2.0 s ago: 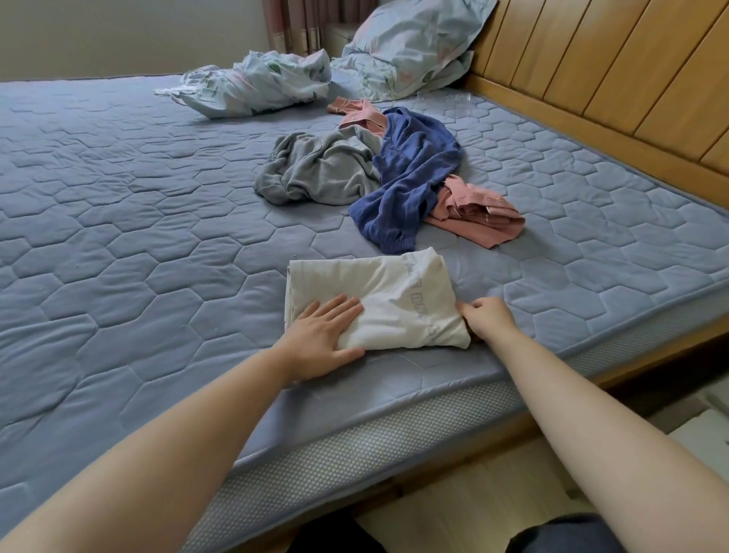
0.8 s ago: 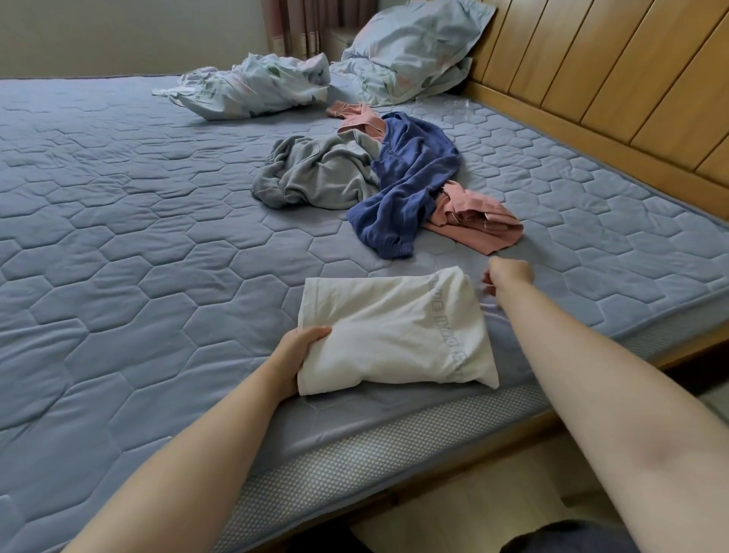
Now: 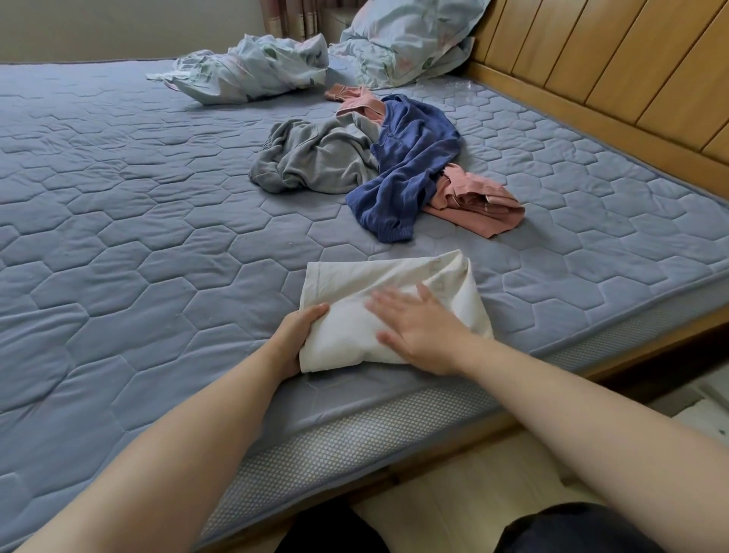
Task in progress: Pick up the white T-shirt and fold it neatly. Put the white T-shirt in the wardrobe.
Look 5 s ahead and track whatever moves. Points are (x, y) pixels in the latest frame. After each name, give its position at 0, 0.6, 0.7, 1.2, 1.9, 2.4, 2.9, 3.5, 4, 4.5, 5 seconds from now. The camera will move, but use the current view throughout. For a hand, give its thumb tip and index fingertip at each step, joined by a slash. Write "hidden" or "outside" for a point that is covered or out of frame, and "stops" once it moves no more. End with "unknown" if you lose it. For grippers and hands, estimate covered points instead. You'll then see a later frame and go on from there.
white T-shirt: (393, 310) (395, 305) (395, 306) (496, 242) hidden hidden hidden hidden hidden hidden hidden
left hand: (329, 307)/(337, 312) (329, 303)/(333, 306) (328, 305)/(332, 306) (395, 194)/(396, 207) unknown
right hand: (380, 321)/(374, 287) (395, 341)/(386, 296) (400, 333)/(384, 298) (561, 174)/(548, 175) unknown

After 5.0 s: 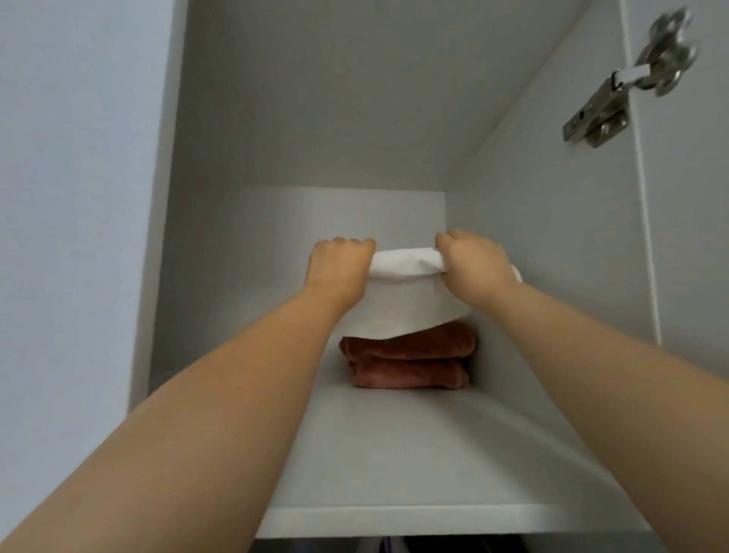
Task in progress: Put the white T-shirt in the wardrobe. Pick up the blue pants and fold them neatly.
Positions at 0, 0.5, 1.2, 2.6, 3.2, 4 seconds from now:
white T-shirt: (408, 291) (428, 415) (419, 408) (425, 468) hidden hidden
left hand: (348, 266)/(361, 255) (372, 428)/(374, 405) (382, 407)/(366, 380) outside unknown
right hand: (456, 263)/(447, 252) (497, 429)/(482, 415) (427, 398)/(418, 365) (96, 504)/(112, 406) unknown

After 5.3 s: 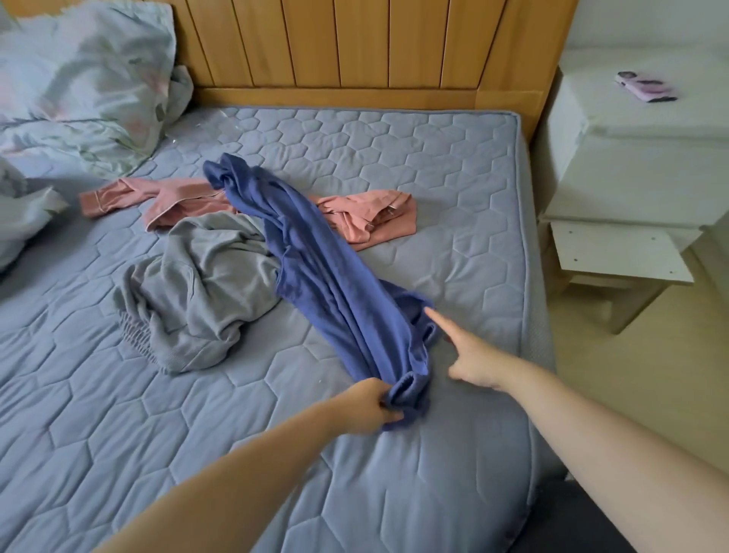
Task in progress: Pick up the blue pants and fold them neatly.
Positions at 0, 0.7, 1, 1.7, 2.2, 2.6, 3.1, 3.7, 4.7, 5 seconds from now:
blue pants: (330, 285) (287, 323) (326, 221) outside hidden hidden hidden hidden (383, 233) (380, 369)
left hand: (398, 412)/(382, 410) (401, 191)/(400, 201) outside unknown
right hand: (451, 367)/(424, 308) (430, 304)/(416, 245) (461, 118)/(476, 91) unknown

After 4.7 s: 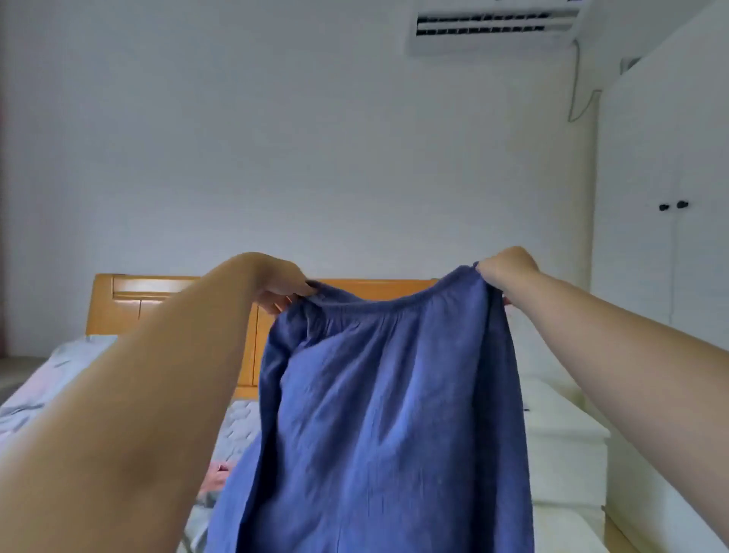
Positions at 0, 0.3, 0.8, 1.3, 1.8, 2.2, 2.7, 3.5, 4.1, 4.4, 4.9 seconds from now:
blue pants: (382, 479) outside (366, 510) (361, 517) (365, 527) (367, 530) (372, 535) (373, 538) (368, 540) (368, 545) (361, 547)
left hand: (310, 293)/(306, 303) (303, 388)/(302, 396) (338, 381)/(342, 376) (390, 548)/(374, 509) outside outside outside outside outside outside outside
right hand: (482, 265)/(486, 273) (450, 388)/(460, 392) (413, 375)/(406, 385) (417, 535)/(434, 520) outside outside outside outside outside outside outside

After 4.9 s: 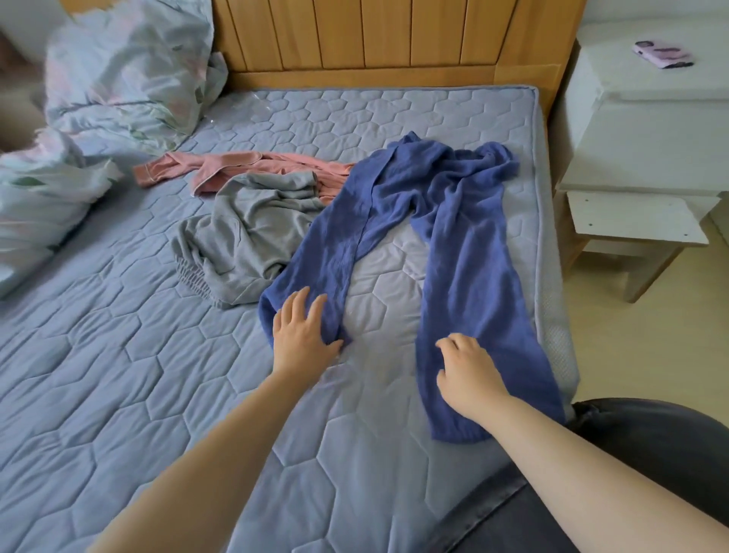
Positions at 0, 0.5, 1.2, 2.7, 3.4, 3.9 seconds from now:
blue pants: (410, 213) (401, 211) (388, 218) (383, 217) (383, 217) (394, 221)
left hand: (337, 337)/(319, 301) (310, 325)/(308, 322) (292, 376)/(294, 364) (314, 412)/(317, 405) (287, 355)/(314, 340) (325, 358)/(310, 357)
right hand: (443, 364)/(439, 346) (337, 364)/(358, 325) (356, 381)/(354, 371) (390, 331)/(386, 343) (369, 360)/(351, 348) (379, 360)/(371, 364)

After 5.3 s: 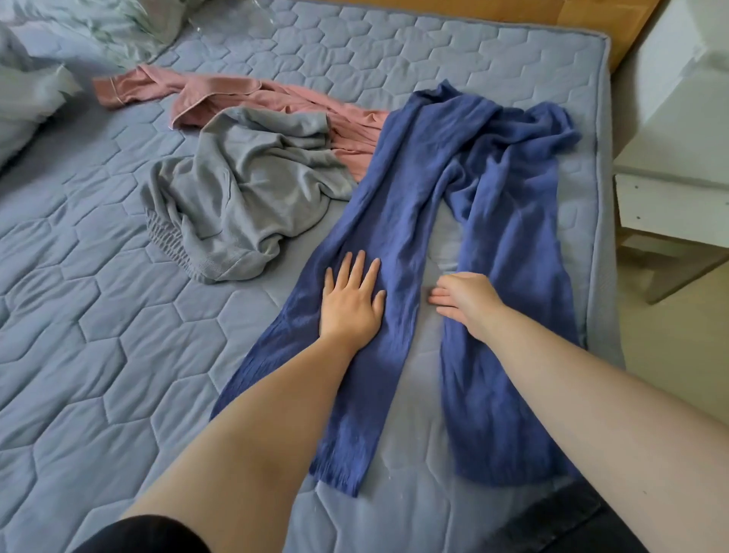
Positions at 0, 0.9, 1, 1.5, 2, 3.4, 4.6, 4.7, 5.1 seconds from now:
blue pants: (450, 205) (461, 220) (464, 219) (461, 206) (455, 209) (442, 226) stops
left hand: (378, 290)/(373, 260) (380, 288)/(374, 257) (379, 289)/(374, 258) (381, 289)/(374, 256) (361, 226)/(355, 195) (461, 287)/(465, 283) (446, 388)/(423, 410) (453, 327)/(438, 344) (502, 215)/(497, 189)
right hand: (439, 283)/(434, 280) (457, 193)/(460, 201) (478, 184)/(481, 190) (419, 239)/(429, 213) (413, 256)/(421, 225) (589, 331)/(599, 344) (581, 378)/(616, 408) (592, 346)/(604, 367) (521, 272)/(526, 241)

